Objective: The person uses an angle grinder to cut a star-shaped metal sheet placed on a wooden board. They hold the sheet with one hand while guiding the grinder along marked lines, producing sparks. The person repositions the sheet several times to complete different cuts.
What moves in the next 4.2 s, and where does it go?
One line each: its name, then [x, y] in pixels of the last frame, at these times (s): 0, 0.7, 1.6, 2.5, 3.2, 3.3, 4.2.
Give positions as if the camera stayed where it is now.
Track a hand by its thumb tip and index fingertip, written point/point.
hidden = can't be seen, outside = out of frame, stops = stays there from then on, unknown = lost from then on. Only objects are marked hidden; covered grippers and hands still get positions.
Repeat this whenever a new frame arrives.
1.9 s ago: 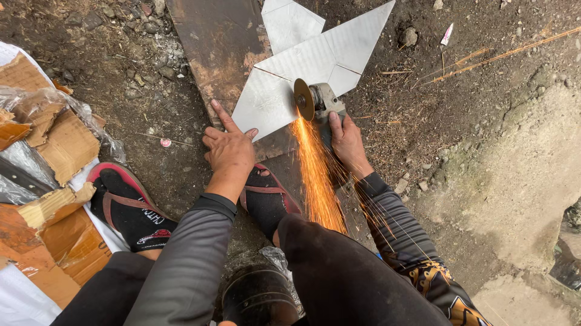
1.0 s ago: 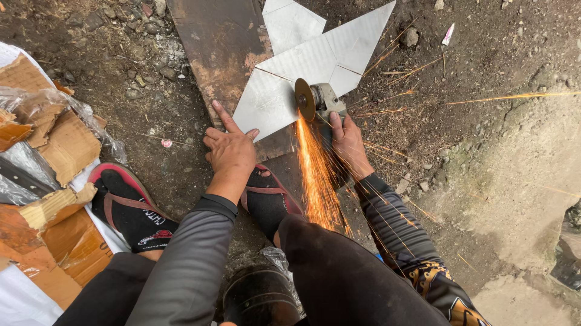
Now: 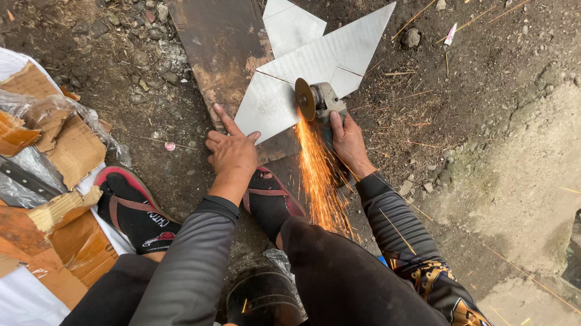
angle grinder: [328, 122] [327, 123] [326, 123] [327, 123] [336, 150] [342, 152] [344, 166]
star-shaped metal sheet: [315, 67] [315, 68] [317, 70] [321, 70] [329, 60] stops
kite-shaped metal piece: hidden hidden hidden hidden [262, 117] [249, 114] [232, 126]
left hand: [258, 133]/[213, 106] [258, 133]/[212, 107] [257, 133]/[211, 106] [259, 134]/[212, 107] [248, 143]/[210, 111] [230, 143]/[198, 113] [271, 143]/[278, 141]
right hand: [333, 113]/[334, 114] [334, 114]/[333, 116] [332, 115]/[333, 117] [332, 111]/[333, 112] [351, 130]/[339, 137] [356, 140]/[345, 149] [363, 156]/[344, 163]

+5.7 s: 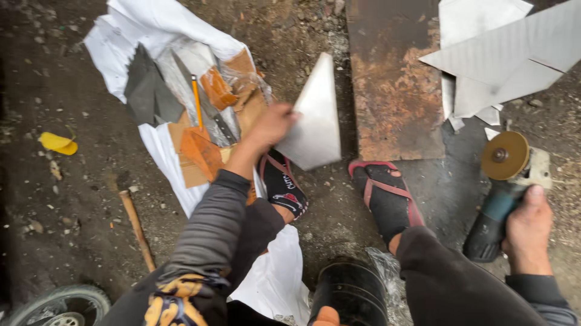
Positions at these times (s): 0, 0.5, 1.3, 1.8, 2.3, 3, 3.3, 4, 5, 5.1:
angle grinder: [502, 192] [506, 211] [501, 212] [503, 216] [516, 185] [520, 223] [530, 225] [518, 217] [471, 168] [469, 165]
star-shaped metal sheet: [504, 62] [504, 62] [504, 62] [504, 62] [504, 62] [535, 75] [496, 63] [370, 84] [341, 123] [342, 124]
kite-shaped metal piece: [313, 118] [251, 16] stops
left hand: [299, 114]/[292, 113] [164, 59]/[146, 52] outside outside outside [508, 61]/[490, 53] [461, 61]/[450, 73] [326, 93]/[319, 100] [320, 96]/[318, 95] [321, 95]/[319, 94]
right hand: [537, 191]/[514, 190] [533, 203]/[516, 204] [542, 215]/[501, 207] [540, 218]/[501, 210] [539, 208]/[506, 209] [561, 227]/[521, 221] [578, 230]/[534, 217] [560, 217]/[523, 208] [489, 159]/[490, 156] [486, 155]/[488, 154]

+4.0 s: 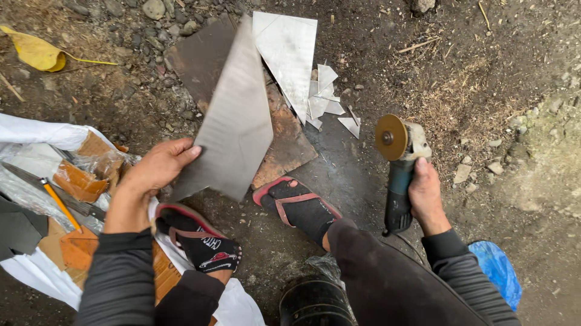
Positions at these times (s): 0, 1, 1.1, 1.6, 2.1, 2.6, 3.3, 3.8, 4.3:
angle grinder: [401, 169] [350, 150] [347, 148] [341, 137] [379, 142] [397, 160] [390, 160] [379, 166] [376, 166]
star-shaped metal sheet: [232, 122] [228, 167] [228, 167] [225, 170] [214, 112] [272, 128] [286, 110] [286, 107] [288, 102]
left hand: [198, 150]/[198, 156] [195, 153]/[195, 150] [196, 152]/[196, 149] [197, 152]/[197, 152] [201, 142]/[202, 139] [302, 145]/[307, 142] [243, 159]/[224, 166] [259, 154]/[216, 145] [264, 154]/[227, 136]
right hand: [423, 157]/[402, 159] [356, 139]/[359, 132] [353, 137]/[356, 131] [342, 126]/[349, 129] [393, 126]/[384, 135] [418, 144]/[397, 153] [405, 146]/[394, 150] [391, 152]/[387, 151] [387, 152]/[382, 150]

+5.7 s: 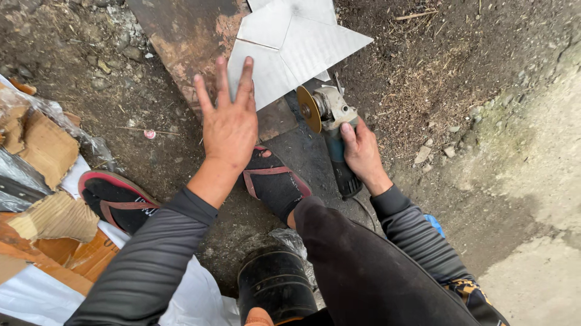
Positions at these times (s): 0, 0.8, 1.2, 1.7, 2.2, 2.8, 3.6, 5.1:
angle grinder: [335, 136] [332, 130] [332, 128] [346, 85] [347, 90] [338, 82] [343, 80] [341, 67]
star-shaped metal sheet: [290, 53] [283, 58] [284, 60] [307, 8] [316, 9] [308, 5] outside outside
left hand: [240, 110]/[246, 87] [262, 121]/[251, 108] [265, 119]/[255, 109] [280, 76]/[272, 68] [282, 70]/[273, 59] [276, 71]/[267, 60] [281, 69]/[271, 58] [280, 66]/[274, 59]
right hand: [345, 123]/[344, 116] [340, 118]/[342, 111] [341, 120]/[343, 113] [355, 87]/[356, 87] [351, 91]/[356, 99] [349, 83]/[350, 83] [353, 72]/[354, 72] [351, 63]/[353, 62]

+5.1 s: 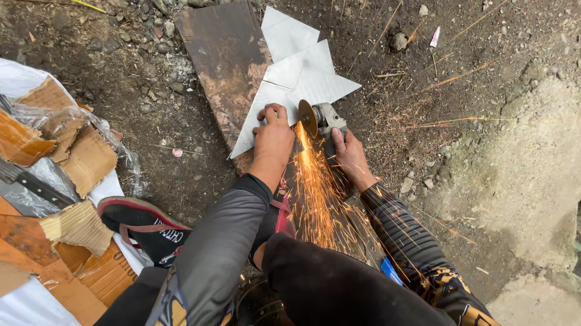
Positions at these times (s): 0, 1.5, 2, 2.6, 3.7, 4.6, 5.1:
angle grinder: [328, 134] [328, 129] [327, 124] [326, 121] [324, 119] stops
right hand: [336, 131]/[337, 130] [336, 124]/[336, 130] [335, 120]/[337, 129] [334, 118]/[337, 125] [332, 116]/[333, 122] stops

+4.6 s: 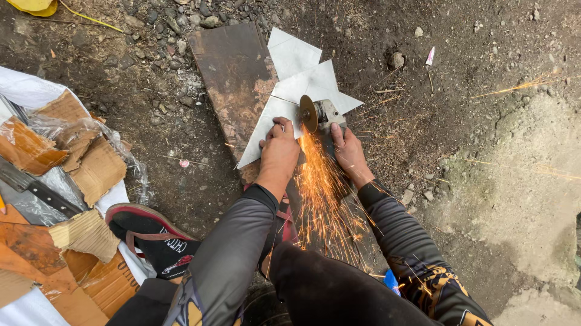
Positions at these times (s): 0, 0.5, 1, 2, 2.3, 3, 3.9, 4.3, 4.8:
angle grinder: [327, 129] [327, 128] [326, 129] [347, 194] [345, 201] [346, 195] [343, 208] [357, 210] [354, 205]
star-shaped metal sheet: [301, 100] [301, 98] [299, 98] [316, 110] [316, 110] [316, 110] [316, 110] [330, 118] [308, 129]
kite-shaped metal piece: hidden hidden hidden [272, 136] [272, 141] [223, 166] outside stops
left hand: [285, 146]/[281, 141] [284, 147]/[278, 139] [284, 147]/[277, 136] [242, 178]/[222, 181] [222, 171]/[219, 173] [189, 180]/[191, 179] [54, 146]/[26, 132] [298, 101]/[293, 94] [267, 131]/[260, 129]
right hand: [335, 125]/[338, 133] [334, 126]/[337, 133] [332, 126]/[336, 132] [363, 183]/[349, 194] [360, 189]/[345, 199] [363, 185]/[350, 194] [358, 192]/[344, 203] [374, 197]/[356, 204] [371, 193]/[352, 199]

